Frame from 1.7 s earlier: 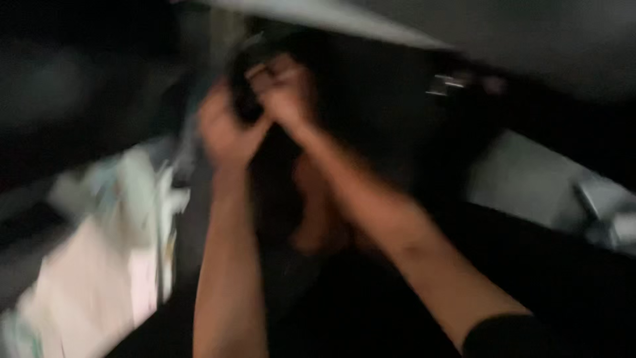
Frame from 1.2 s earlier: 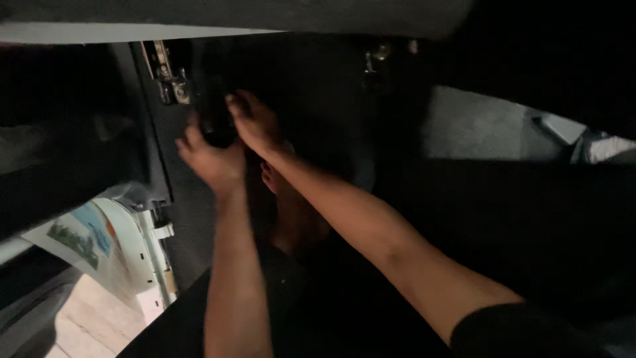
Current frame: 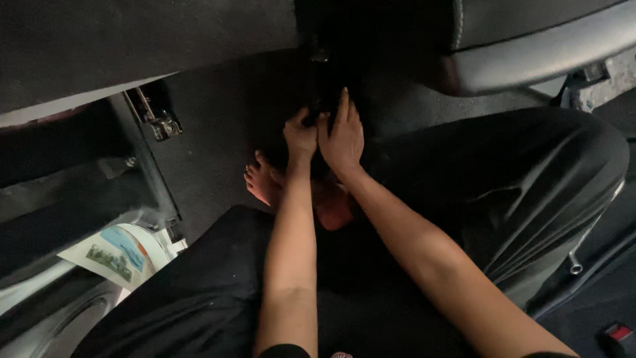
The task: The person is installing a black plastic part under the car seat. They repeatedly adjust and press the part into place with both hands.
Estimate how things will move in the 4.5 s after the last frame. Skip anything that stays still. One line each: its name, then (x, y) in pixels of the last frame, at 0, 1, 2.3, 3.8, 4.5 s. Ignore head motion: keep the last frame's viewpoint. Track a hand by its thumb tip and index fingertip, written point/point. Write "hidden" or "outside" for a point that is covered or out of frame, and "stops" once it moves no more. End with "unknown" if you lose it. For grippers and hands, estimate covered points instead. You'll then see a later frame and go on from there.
black plastic seat rail cover: (324, 104) (324, 91) (333, 91) (326, 81) (327, 82)
left hand: (323, 109)/(314, 102) (321, 93)/(312, 82) (329, 100)/(322, 87) (325, 73)/(318, 73) (320, 76)/(318, 83)
right hand: (322, 111)/(350, 82) (333, 122)/(318, 83) (359, 124)/(336, 92) (345, 101)/(334, 58) (344, 102)/(337, 61)

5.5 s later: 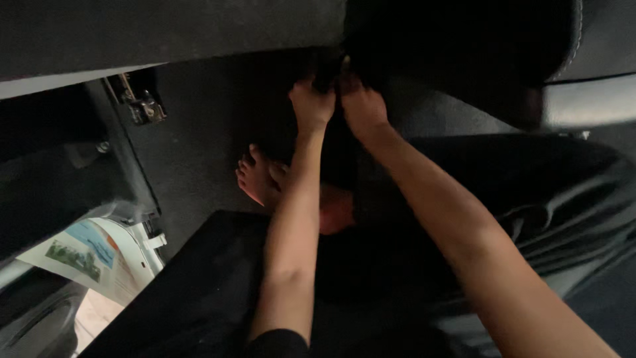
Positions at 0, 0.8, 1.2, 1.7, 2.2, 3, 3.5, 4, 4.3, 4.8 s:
left hand: (326, 67)/(319, 58) (327, 63)/(322, 75) (325, 75)/(313, 60) (320, 74)/(319, 82) (321, 79)/(318, 73) (324, 78)/(314, 68) (324, 79)/(320, 72) (326, 75)/(319, 69) (325, 71)/(321, 71) (318, 64)/(317, 86)
right hand: (342, 95)/(338, 50) (342, 97)/(342, 91) (340, 104)/(334, 71) (344, 95)/(342, 49) (336, 104)/(349, 60) (344, 87)/(333, 54) (346, 105)/(334, 73) (336, 108)/(335, 75) (343, 109)/(337, 85) (341, 105)/(341, 97)

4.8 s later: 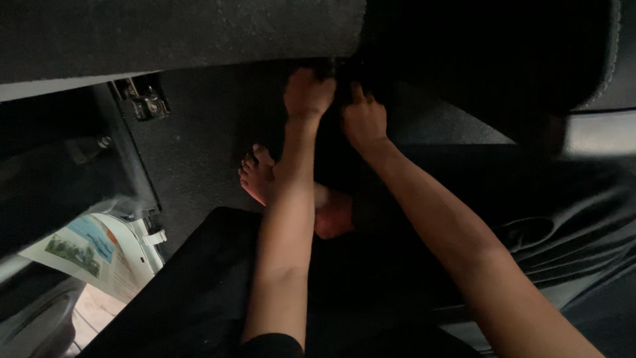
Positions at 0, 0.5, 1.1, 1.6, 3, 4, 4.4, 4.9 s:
black plastic seat rail cover: (340, 78) (333, 85) (330, 85) (330, 84) (175, 146) (173, 129) (160, 150) (16, 242)
left hand: (328, 67)/(326, 88) (333, 78)/(325, 71) (331, 89)/(324, 71) (330, 80)/(327, 71) (160, 140)/(153, 131) (153, 120)/(133, 115) (139, 150)/(132, 136) outside
right hand: (349, 109)/(349, 101) (347, 111)/(343, 96) (348, 111)/(342, 95) (352, 113)/(346, 99) (166, 152)/(174, 136) (186, 145)/(191, 111) (173, 191)/(173, 181) (87, 284)/(66, 285)

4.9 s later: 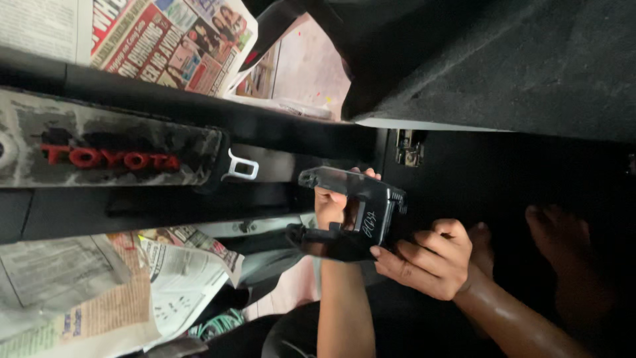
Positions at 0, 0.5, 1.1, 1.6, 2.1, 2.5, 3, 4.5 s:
black plastic seat rail cover: (353, 214) (357, 206) (394, 215) (394, 195) (402, 190) (401, 179) (406, 171) (411, 167)
left hand: (333, 192)/(350, 176) (347, 192)/(347, 180) (384, 200)/(387, 198) (382, 174)/(377, 167) (392, 159)/(389, 158) (411, 179)/(385, 165) (422, 184)/(389, 160) (428, 181)/(394, 160)
right hand: (371, 257)/(372, 250) (375, 242)/(381, 237) (402, 240)/(410, 234) (405, 207)/(409, 205) (410, 189)/(411, 188) (410, 172)/(415, 176) (410, 161)/(418, 176) (407, 154)/(416, 126)

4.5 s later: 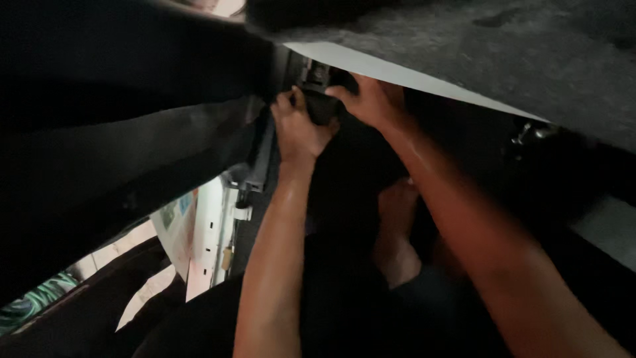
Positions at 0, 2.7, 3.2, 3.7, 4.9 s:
black plastic seat rail cover: (318, 104) (317, 106) (313, 105) (321, 101) (324, 86)
left hand: (334, 125)/(293, 89) (299, 67)/(305, 62) (300, 67)/(301, 60) (300, 66)/(301, 53) (344, 83)/(299, 57)
right hand: (319, 88)/(335, 44) (317, 106)/(338, 61) (313, 105)/(343, 45) (310, 103)/(335, 41) (321, 91)/(336, 13)

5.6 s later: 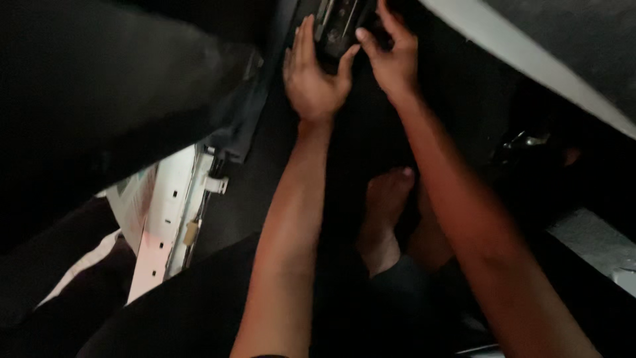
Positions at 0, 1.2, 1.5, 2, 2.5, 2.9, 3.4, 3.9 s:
black plastic seat rail cover: (334, 56) (321, 65) (320, 68) (317, 59) (318, 80) (315, 47) (310, 56) (306, 55)
left hand: (355, 47)/(310, 16) (339, 82)/(298, 64) (339, 84)/(297, 65) (347, 58)/(307, 5) (335, 40)/(322, 31) (349, 51)/(289, 15) (346, 53)/(297, 19) (345, 106)/(306, 70)
right hand: (342, 12)/outside outside outside (380, 3)/outside unknown

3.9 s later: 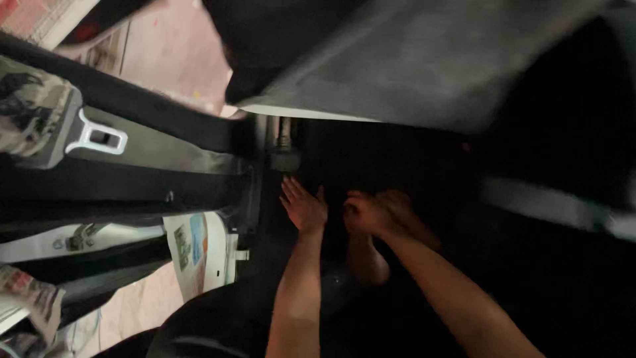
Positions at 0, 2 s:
left hand: (320, 180)/(288, 167) (466, 237)/(454, 219)
right hand: (345, 205)/(343, 196) outside

